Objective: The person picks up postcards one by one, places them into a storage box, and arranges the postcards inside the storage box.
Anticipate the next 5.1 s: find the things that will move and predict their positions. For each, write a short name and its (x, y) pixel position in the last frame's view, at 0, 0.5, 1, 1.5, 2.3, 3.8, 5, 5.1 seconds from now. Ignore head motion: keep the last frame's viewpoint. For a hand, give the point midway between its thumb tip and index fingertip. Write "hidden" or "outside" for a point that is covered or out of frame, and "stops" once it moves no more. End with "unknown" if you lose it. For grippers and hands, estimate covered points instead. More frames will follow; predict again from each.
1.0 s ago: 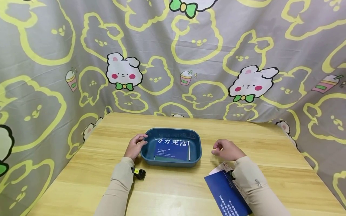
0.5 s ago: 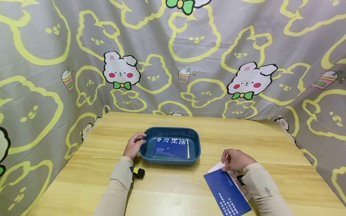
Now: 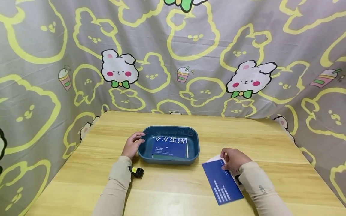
blue postcard with small white text: (222, 181) (222, 170) (221, 169) (221, 166) (220, 158) (219, 146) (220, 133) (219, 133)
right hand: (224, 166) (223, 161) (226, 161) (225, 157) (229, 147) (234, 140) (234, 133) (233, 133)

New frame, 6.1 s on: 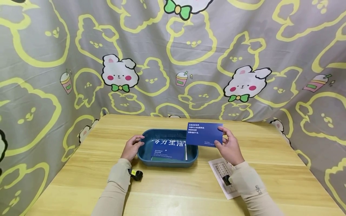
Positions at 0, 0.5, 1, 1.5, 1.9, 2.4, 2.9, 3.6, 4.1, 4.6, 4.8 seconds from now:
blue postcard with small white text: (204, 134) (193, 136) (184, 137) (174, 141) (169, 143) (169, 147) (168, 149) stops
pink postcard with red characters: (225, 178) (225, 178) (225, 178) (225, 178) (225, 178) (225, 178) (225, 178) (225, 178) (225, 178) (225, 178) (230, 172)
right hand: (218, 135) (204, 136) (195, 138) (185, 140) (179, 143) (178, 148) (179, 150) (182, 144) (203, 143) (220, 160) (223, 164)

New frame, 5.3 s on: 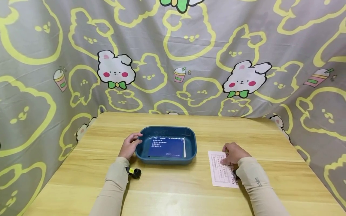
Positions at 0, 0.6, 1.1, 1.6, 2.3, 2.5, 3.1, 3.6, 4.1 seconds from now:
pink postcard with red characters: (223, 169) (213, 158) (215, 153) (217, 145) (219, 140) (218, 138) (217, 131) (213, 127) (210, 126)
right hand: (224, 160) (223, 152) (224, 143) (228, 138) (231, 135) (231, 133) (228, 130) (227, 128) (225, 127)

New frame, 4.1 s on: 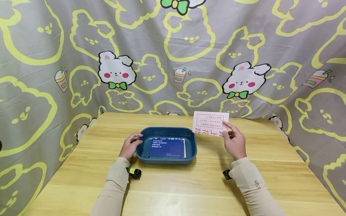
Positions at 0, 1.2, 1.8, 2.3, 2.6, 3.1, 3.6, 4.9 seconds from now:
pink postcard with red characters: (211, 124) (184, 131) (175, 137) (168, 143) (167, 146) (165, 147) (163, 148) (167, 148)
right hand: (225, 127) (199, 133) (189, 139) (181, 145) (178, 147) (176, 149) (177, 148) (177, 153)

